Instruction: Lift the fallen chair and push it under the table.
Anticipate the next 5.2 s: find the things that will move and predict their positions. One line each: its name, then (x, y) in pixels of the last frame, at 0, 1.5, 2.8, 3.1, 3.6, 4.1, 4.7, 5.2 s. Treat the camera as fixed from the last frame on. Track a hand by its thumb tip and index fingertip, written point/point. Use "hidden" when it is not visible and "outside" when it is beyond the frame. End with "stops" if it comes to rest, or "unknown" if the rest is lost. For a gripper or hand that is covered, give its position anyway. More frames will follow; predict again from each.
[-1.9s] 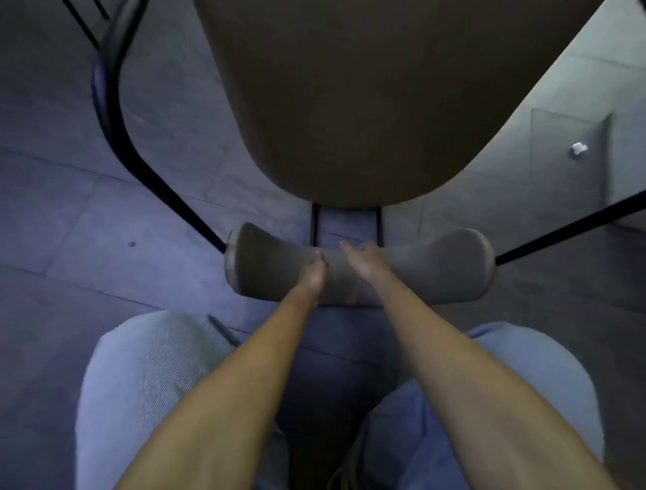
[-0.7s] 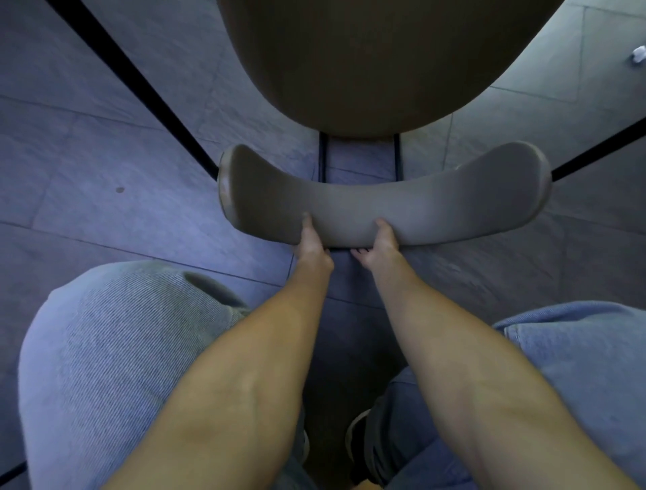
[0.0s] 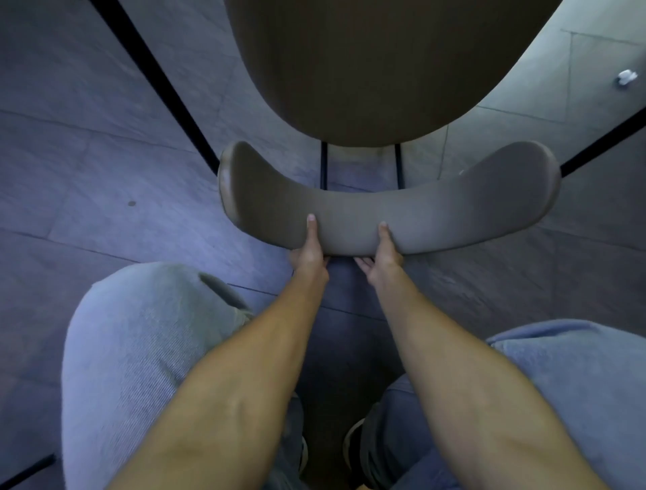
beige armchair with black metal frame: (378, 106) hidden hidden hidden hidden outside outside outside
left hand: (318, 217)/(311, 235) outside unknown
right hand: (377, 220)/(377, 239) outside unknown

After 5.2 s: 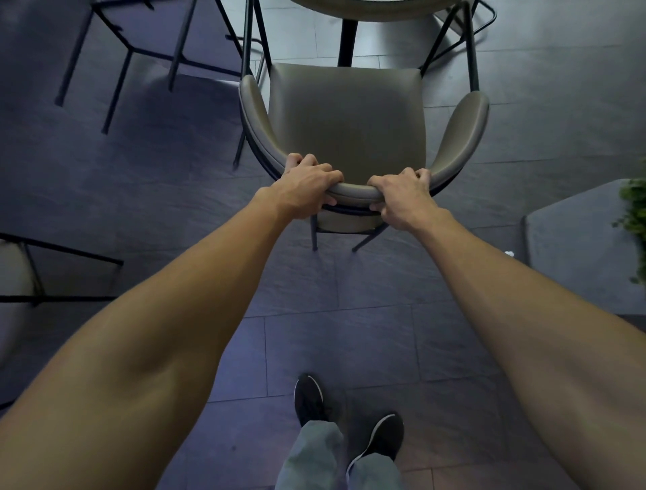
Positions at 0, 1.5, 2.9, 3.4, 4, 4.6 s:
beige armchair with black metal frame: (350, 131) (366, 99) stops
left hand: (335, 197)/(340, 182) (496, 110)/(480, 78) outside outside outside outside
right hand: (373, 201)/(374, 191) (491, 120)/(513, 71) outside outside outside outside

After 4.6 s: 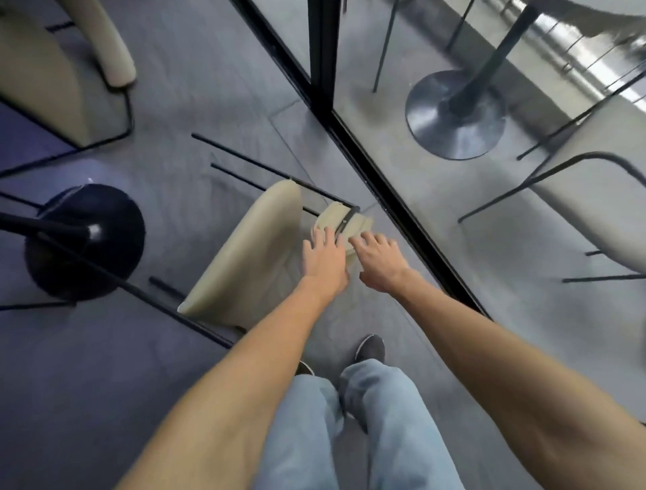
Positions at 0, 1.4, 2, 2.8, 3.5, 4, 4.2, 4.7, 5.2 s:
beige armchair with black metal frame: (257, 263) (254, 267) (259, 277) (190, 203) (149, 142) (137, 128) (135, 125) (99, 115) (125, 134)
left hand: (344, 269)/(336, 241) (326, 271)/(332, 239) (307, 250)/(323, 220) (158, 108)/(175, 73) (126, 51)/(94, 15) (119, 40)/(76, 5) (119, 35)/outside (156, 26)/(123, 28) (246, 109)/(215, 109)
right hand: (366, 272)/(357, 245) (354, 277)/(343, 248) (339, 234)/(336, 221) (199, 82)/(191, 67) (134, 41)/(109, 20) (132, 30)/(101, 6) (131, 30)/outside (167, 19)/(120, 18) (219, 85)/(216, 92)

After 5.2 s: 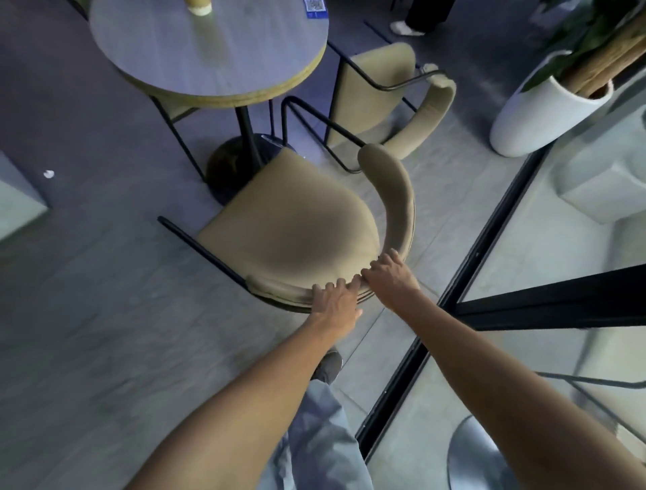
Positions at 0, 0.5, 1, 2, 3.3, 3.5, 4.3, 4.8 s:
beige armchair with black metal frame: (303, 227) (300, 237) (259, 254) (182, 230) (131, 225) (131, 224) (142, 200) (146, 186)
left hand: (360, 308)/(353, 280) (330, 312)/(344, 298) (243, 337)/(268, 315) (164, 323)/(156, 298) (96, 299)/(107, 289) (93, 294)/(107, 284) (108, 263)/(122, 252) (119, 248)/(132, 240)
right hand: (372, 279)/(369, 274) (370, 296)/(359, 294) (334, 308)/(320, 305) (187, 308)/(180, 304) (130, 312)/(128, 298) (132, 307)/(130, 293) (140, 271)/(137, 263) (153, 257)/(146, 247)

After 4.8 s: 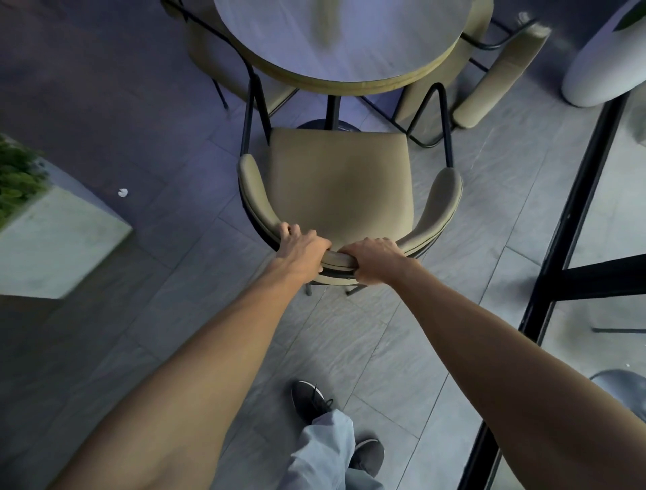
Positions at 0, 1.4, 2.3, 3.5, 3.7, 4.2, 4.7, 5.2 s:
beige armchair with black metal frame: (459, 71) (459, 71) (459, 71) (459, 71) (459, 71) (459, 71) (459, 71) (453, 46)
left hand: (318, 262)/(324, 252) (332, 246)/(333, 234) (440, 153)/(431, 140) outside outside outside (536, 35)/(532, 17) (533, 25)/(531, 10)
right hand: (358, 267)/(339, 258) (369, 247)/(350, 240) (450, 163)/(444, 144) outside outside outside (539, 43)/(534, 19) (535, 42)/(529, 21)

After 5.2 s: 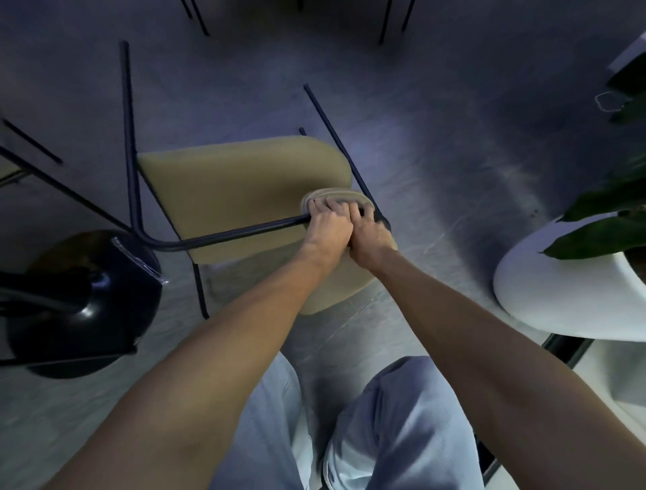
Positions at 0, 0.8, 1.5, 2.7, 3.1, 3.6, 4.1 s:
beige armchair with black metal frame: (252, 202) (248, 187) (237, 103) (219, 46) (214, 43) (218, 39) (219, 16)
left hand: (330, 228)/(334, 200) (327, 181)/(338, 158) outside outside outside outside outside
right hand: (353, 247)/(348, 209) (362, 204)/(359, 165) outside outside outside outside outside

